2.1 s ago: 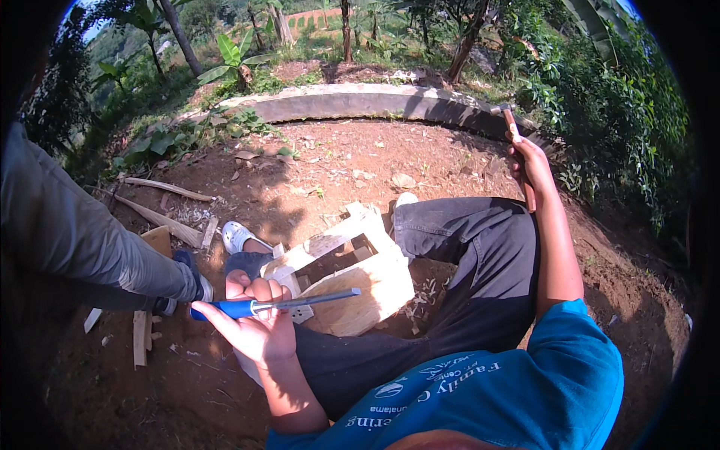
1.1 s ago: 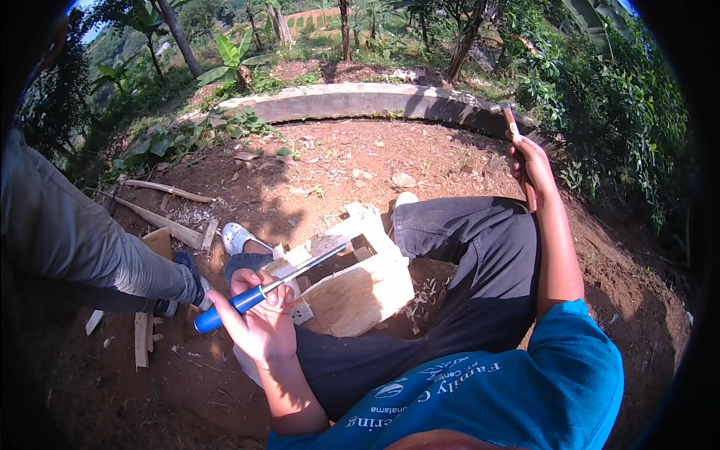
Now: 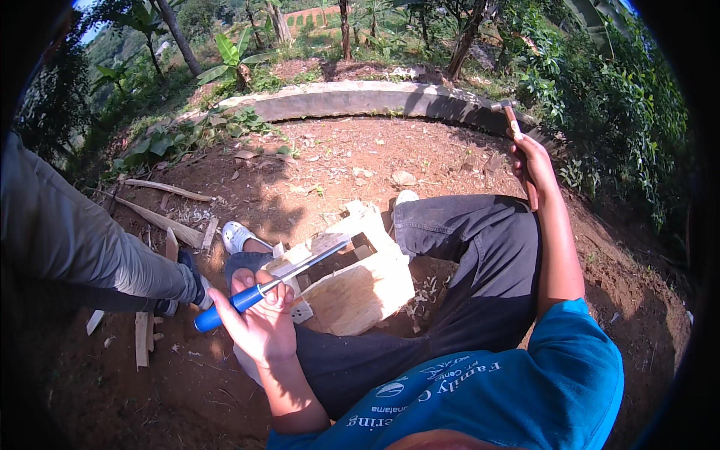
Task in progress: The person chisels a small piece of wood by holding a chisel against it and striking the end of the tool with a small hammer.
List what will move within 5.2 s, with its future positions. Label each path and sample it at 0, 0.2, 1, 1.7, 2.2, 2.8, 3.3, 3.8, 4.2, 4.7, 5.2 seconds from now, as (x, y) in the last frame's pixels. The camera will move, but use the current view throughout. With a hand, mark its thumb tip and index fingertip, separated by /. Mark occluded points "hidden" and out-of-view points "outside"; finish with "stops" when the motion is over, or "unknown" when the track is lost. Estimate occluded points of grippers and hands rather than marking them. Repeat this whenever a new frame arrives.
blue-handled chisel: (263, 289) (263, 290) (284, 280) (365, 282) (405, 260) (422, 221) (406, 229) (401, 229) (401, 234) (404, 237) (400, 220)
small wooden-handled hammer: (522, 154) (522, 154) (524, 152) (432, 254) (422, 244) (434, 227) (427, 230) (422, 231) (423, 233) (428, 233) (419, 224)
left hand: (207, 288)/(249, 285) (207, 289)/(249, 284) (257, 274)/(273, 273) (377, 272)/(351, 276) (374, 293)/(347, 270) (355, 274)/(335, 265) (350, 274)/(331, 257) (348, 275)/(328, 265) (349, 276)/(320, 261) (351, 277)/(320, 266) (333, 293)/(326, 288)
right hand: (516, 137)/(507, 130) (516, 137)/(507, 132) (519, 126)/(512, 127) (416, 291)/(390, 235) (393, 265)/(406, 243) (407, 222)/(422, 211) (402, 234)/(409, 212) (402, 237)/(401, 210) (398, 238)/(402, 216) (401, 240)/(408, 222) (396, 229)/(403, 211)

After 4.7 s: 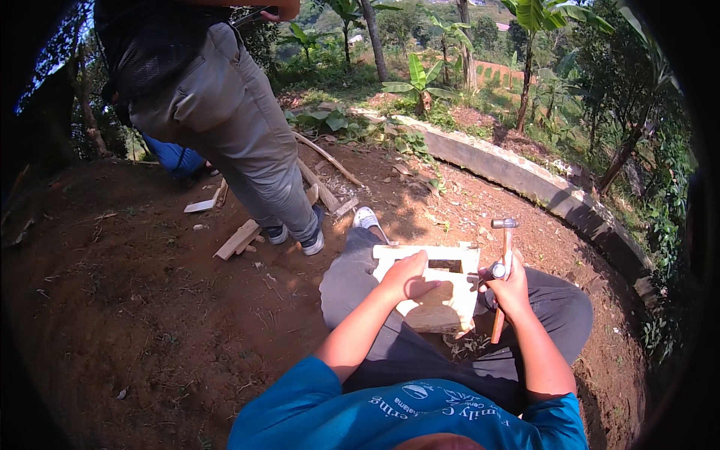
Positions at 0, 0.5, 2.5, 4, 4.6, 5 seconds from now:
left hand: (436, 284)/(421, 265) (420, 279)/(417, 275) (201, 179)/(205, 193) (227, 173)/(229, 175) (229, 176)/(234, 186) (281, 188)/(277, 205)

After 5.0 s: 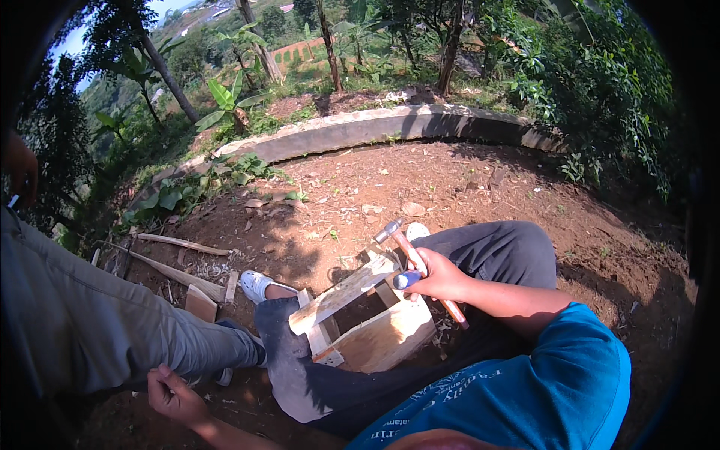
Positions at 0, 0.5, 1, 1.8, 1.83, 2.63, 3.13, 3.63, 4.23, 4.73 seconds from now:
blue-handled chisel: (409, 278) (411, 278) (411, 279) (411, 282) (410, 282) (409, 300) (402, 305) (403, 308) (403, 316) (408, 286)
small wooden-handled hammer: (428, 273) (429, 275) (429, 275) (426, 277) (427, 277) (424, 298) (420, 299) (421, 302) (421, 309) (424, 290)
left hand: (161, 366)/(173, 381) (348, 349)/(343, 325) (348, 354)/(344, 334) (332, 338)/(331, 332) (328, 335)/(329, 330) outside unknown
right hand: (405, 289)/(413, 270) (405, 291)/(414, 272) (407, 291)/(414, 272) (404, 294)/(412, 274) (404, 295)/(412, 275) (403, 316)/(403, 294) (403, 319)/(398, 295) (400, 324)/(401, 302) (402, 330)/(400, 307) (400, 302)/(401, 280)

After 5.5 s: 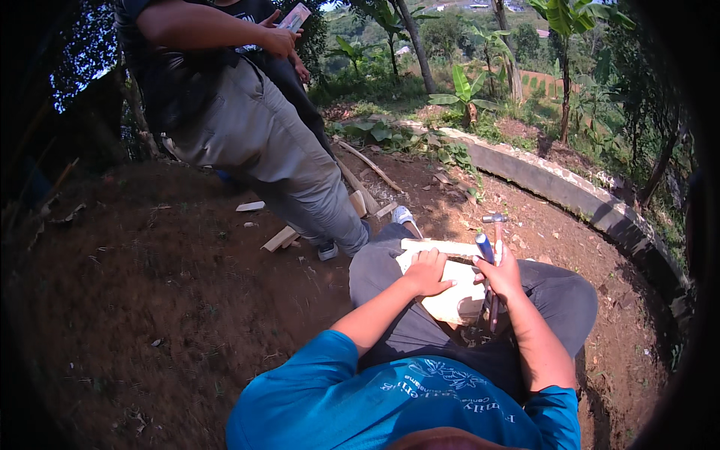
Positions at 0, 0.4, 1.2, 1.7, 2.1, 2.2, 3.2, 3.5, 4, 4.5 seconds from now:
blue-handled chisel: (488, 256) (492, 256) (506, 260) (498, 273) (496, 269) (495, 268) (487, 248) (489, 249) (488, 252) (488, 256)
small wooden-handled hammer: (497, 272) (497, 271) (506, 285) (501, 290) (539, 291) (535, 289) (559, 271) (539, 302) (565, 298) (537, 302)
pale wooden box frame: (447, 281) (444, 280) (451, 274) (440, 268) stops
left hand: (453, 284)/(442, 261) (449, 282)/(442, 256) (440, 257)/(442, 247) (497, 285)/(496, 250) (508, 280)/(507, 259) (510, 278)/(509, 260) (506, 251)/(500, 243) (507, 253)/(503, 242) (508, 255)/(502, 247) (510, 258)/(504, 250)
right hand: (476, 259)/(488, 252) (478, 256)/(486, 252) (497, 260)/(499, 262) (488, 275)/(495, 269) (537, 264)/(541, 271) (533, 263)/(535, 269) (566, 238)/(563, 239) (537, 276)/(537, 274) (574, 264)/(573, 264) (539, 276)/(540, 275)

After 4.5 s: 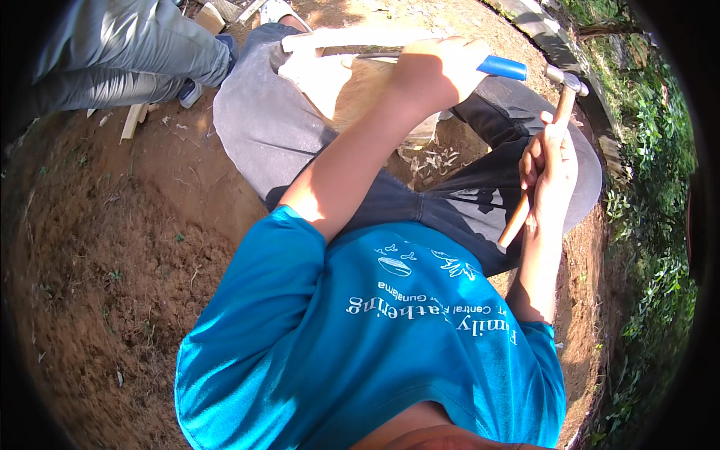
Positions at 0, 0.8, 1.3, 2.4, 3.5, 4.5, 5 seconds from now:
blue-handled chisel: (448, 61) (443, 49) (454, 49) (422, 49) (444, 44) (420, 49) (439, 43)
small wooden-handled hammer: (540, 162) (535, 150) (585, 169) (552, 134) (569, 133) (548, 127) (592, 156)
left hand: (487, 71)/(478, 57) (476, 58)/(474, 40) (483, 55)/(479, 44) (454, 50)/(449, 44) (470, 35)/(468, 28) (439, 54)/(441, 48) (463, 44)/(462, 33)
right hand: (550, 128)/(541, 117) (535, 114)/(523, 106) (610, 132)/(599, 118) (564, 94)/(551, 87) (586, 93)/(574, 86) (555, 90)/(548, 93) (611, 117)/(602, 108)

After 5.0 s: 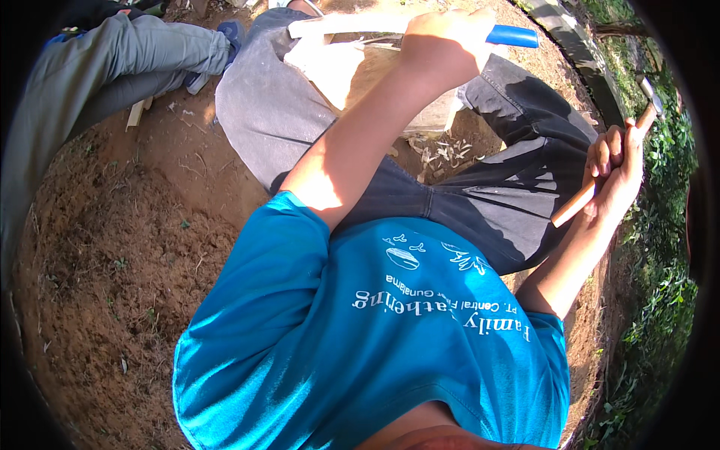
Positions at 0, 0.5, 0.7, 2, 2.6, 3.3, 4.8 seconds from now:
blue-handled chisel: (456, 34) (453, 12) (450, 17) (454, 37) (449, 35) (452, 27) (462, 36)
small wooden-handled hammer: (610, 165) (640, 157) (578, 114) (570, 135) (559, 134) (592, 161) (552, 148)
left hand: (481, 36)/(481, 25) (471, 9)/(471, 3) (473, 11)/(471, 5) (473, 33)/(472, 24) (468, 34)/(468, 27) (471, 24)/(471, 15) (488, 43)/(484, 33)
right hand: (632, 128)/(623, 116) (661, 117)/(653, 105) (581, 66)/(567, 62) (585, 91)/(576, 90) (572, 95)/(560, 96) (616, 123)/(602, 114) (562, 108)/(548, 103)

